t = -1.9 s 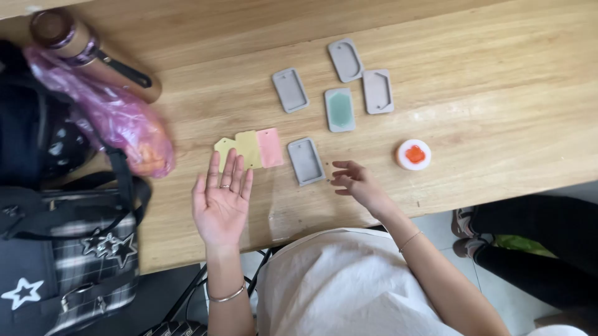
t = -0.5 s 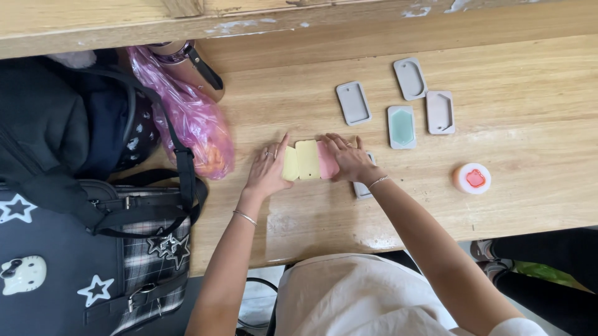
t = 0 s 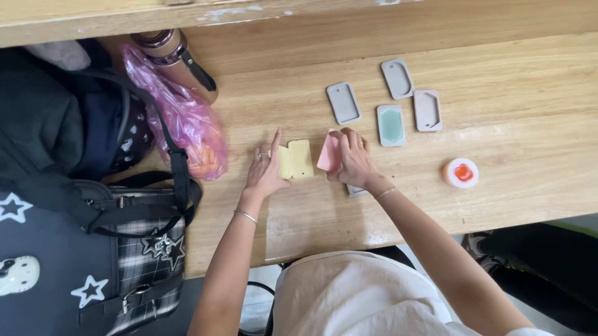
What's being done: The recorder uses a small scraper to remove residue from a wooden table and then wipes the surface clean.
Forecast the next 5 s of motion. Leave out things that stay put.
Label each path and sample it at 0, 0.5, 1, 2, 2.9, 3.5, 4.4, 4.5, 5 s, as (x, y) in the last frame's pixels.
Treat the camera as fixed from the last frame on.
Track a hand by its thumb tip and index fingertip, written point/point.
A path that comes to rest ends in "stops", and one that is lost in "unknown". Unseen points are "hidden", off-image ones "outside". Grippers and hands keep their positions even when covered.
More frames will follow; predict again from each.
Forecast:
pink wax tablet: (329, 153) (399, 189) (516, 156) (578, 141) hidden hidden hidden hidden outside
yellow hexagonal wax tablet: (285, 162) (282, 160) (345, 183) (423, 189) (472, 218) (372, 211) (375, 212) (407, 213) (577, 201)
yellow rectangular wax tablet: (300, 159) (300, 159) (300, 159) (300, 159) (300, 159) (300, 159) (302, 179) (311, 182) (443, 180)
gray rectangular silicone mold: (355, 185) (355, 185) (355, 185) (355, 185) (355, 185) (355, 185) (354, 207) (385, 204) (516, 192)
left hand: (288, 186)/(276, 129) (296, 174)/(252, 139) (341, 192)/(324, 169) (425, 213)/(379, 176) (461, 250)/(428, 183) (306, 211)/(284, 201) (312, 189)/(298, 190) (313, 188)/(309, 195) (441, 191)/(440, 190)
right hand: (331, 175)/(334, 131) (380, 211)/(404, 173) (479, 177)/(512, 150) (545, 134)/(528, 139) (447, 220)/(426, 212) (368, 203)/(377, 206) (378, 203)/(376, 202) (408, 205)/(404, 201) (545, 198)/(542, 191)

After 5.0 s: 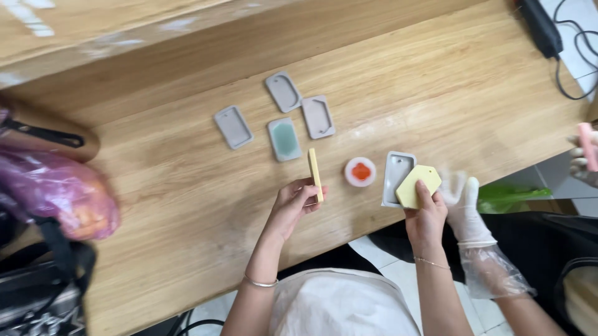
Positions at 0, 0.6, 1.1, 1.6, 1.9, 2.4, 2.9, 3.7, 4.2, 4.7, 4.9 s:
yellow hexagonal wax tablet: (418, 187) (489, 143) (530, 145) (542, 127) stops
yellow rectangular wax tablet: (316, 175) (404, 158) (409, 154) (455, 158) (457, 162) (485, 136) (496, 152) hidden hidden hidden hidden
gray rectangular silicone mold: (398, 179) (448, 135) (495, 133) hidden hidden hidden hidden hidden hidden hidden hidden
mold filled with green wax: (284, 139) (284, 139) (284, 139) (284, 139) (284, 139) (284, 139) (294, 144) (325, 158) (349, 167) (368, 173) (383, 166)
gray rectangular silicone mold: (234, 127) (234, 127) (234, 127) (234, 127) (234, 127) (234, 127) (234, 127) (234, 127) (243, 121) (268, 124) (323, 139)
left hand: (314, 186)/(319, 184) (424, 173)/(395, 162) (432, 172)/(399, 157) (474, 181)/(434, 162) (476, 186)/(439, 170) (407, 184)/(391, 172) (304, 155)/(280, 153) (344, 168)/(319, 159) (249, 128)/(229, 132) (270, 134)/(257, 130) (322, 153)/(314, 147)
right hand: (422, 183)/(422, 176) (471, 143)/(476, 140) (518, 145)/(514, 139) (563, 146)/(542, 142) (498, 137)/(478, 141) (493, 141)/(492, 124) (519, 149)/(514, 142) (346, 164)/(337, 160) (363, 155)/(341, 156) (367, 176)/(358, 169) (381, 173)/(369, 164)

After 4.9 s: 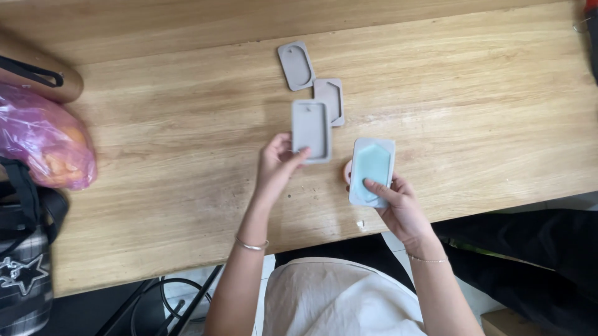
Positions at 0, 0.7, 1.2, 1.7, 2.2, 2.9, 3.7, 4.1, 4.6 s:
mold filled with green wax: (372, 173) (558, 205) outside outside outside outside hidden hidden hidden
gray rectangular silicone mold: (311, 131) (512, 211) (517, 211) (523, 180) (573, 197) (563, 164) stops
gray oval-cavity silicone mold: (296, 65) (296, 65) (296, 65) (296, 65) (296, 65) (296, 65) (296, 65) (296, 65) (295, 151)
pinkish hexagon-cavity silicone mold: (330, 101) (330, 101) (330, 101) (330, 101) (330, 101) (330, 101) (330, 101) (330, 101) (315, 134)
left hand: (306, 147)/(300, 138) (504, 231)/(483, 210) (521, 232)/(500, 211) (537, 197)/(521, 177) (588, 201)/(583, 191) outside (352, 153)/(335, 148) (295, 89)/(272, 94) (291, 170)/(287, 178)
right hand: (366, 183)/(357, 169) outside/(559, 191) outside outside outside outside outside (395, 175)/(385, 152) (328, 130)/(333, 133)

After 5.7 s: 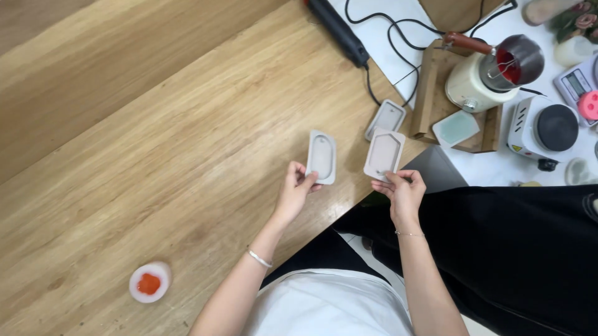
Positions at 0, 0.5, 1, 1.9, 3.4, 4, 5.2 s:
gray oval-cavity silicone mold: (321, 157) (388, 99) (390, 89) (390, 89) (390, 89) hidden hidden
pinkish hexagon-cavity silicone mold: (384, 155) (418, 110) (425, 97) (425, 97) (425, 97) hidden hidden
round mold with orange wax: (149, 283) (149, 283) (149, 283) (172, 274) (249, 272) outside outside
left hand: (313, 171)/(305, 173) (381, 119)/(368, 112) (269, 212)/(229, 218) (177, 303)/(128, 291) (246, 306)/(223, 269) outside outside
right hand: (391, 171)/(397, 173) (424, 126)/(429, 129) (421, 121)/(429, 111) (188, 288)/(152, 265) (254, 299)/(242, 261) outside outside

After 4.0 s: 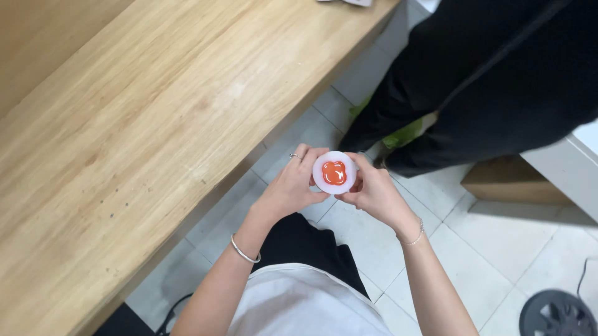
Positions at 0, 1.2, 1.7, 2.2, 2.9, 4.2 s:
round mold with orange wax: (335, 173) outside outside outside outside outside
left hand: (330, 195)/(328, 152) outside outside outside outside outside
right hand: (337, 195)/(342, 158) outside outside outside outside outside

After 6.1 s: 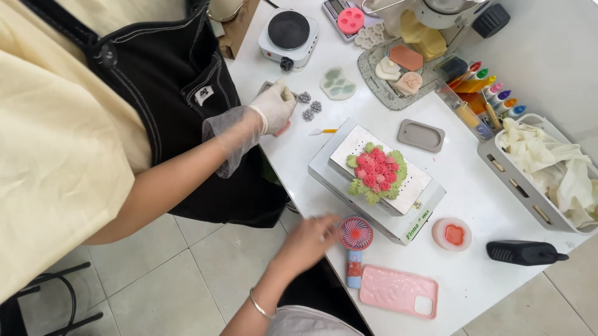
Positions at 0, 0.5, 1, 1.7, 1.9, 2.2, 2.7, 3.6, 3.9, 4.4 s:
small yellow-handled scraper: (326, 132) (326, 132) (319, 138) (238, 330) (178, 331) (67, 332) (60, 136) (65, 103) (61, 98) (84, 88)
left hand: (338, 233)/(337, 222) (329, 140)/(328, 129) (310, 155)/(305, 159) outside outside outside outside (25, 105)/(21, 101) (29, 113)/(35, 106) outside

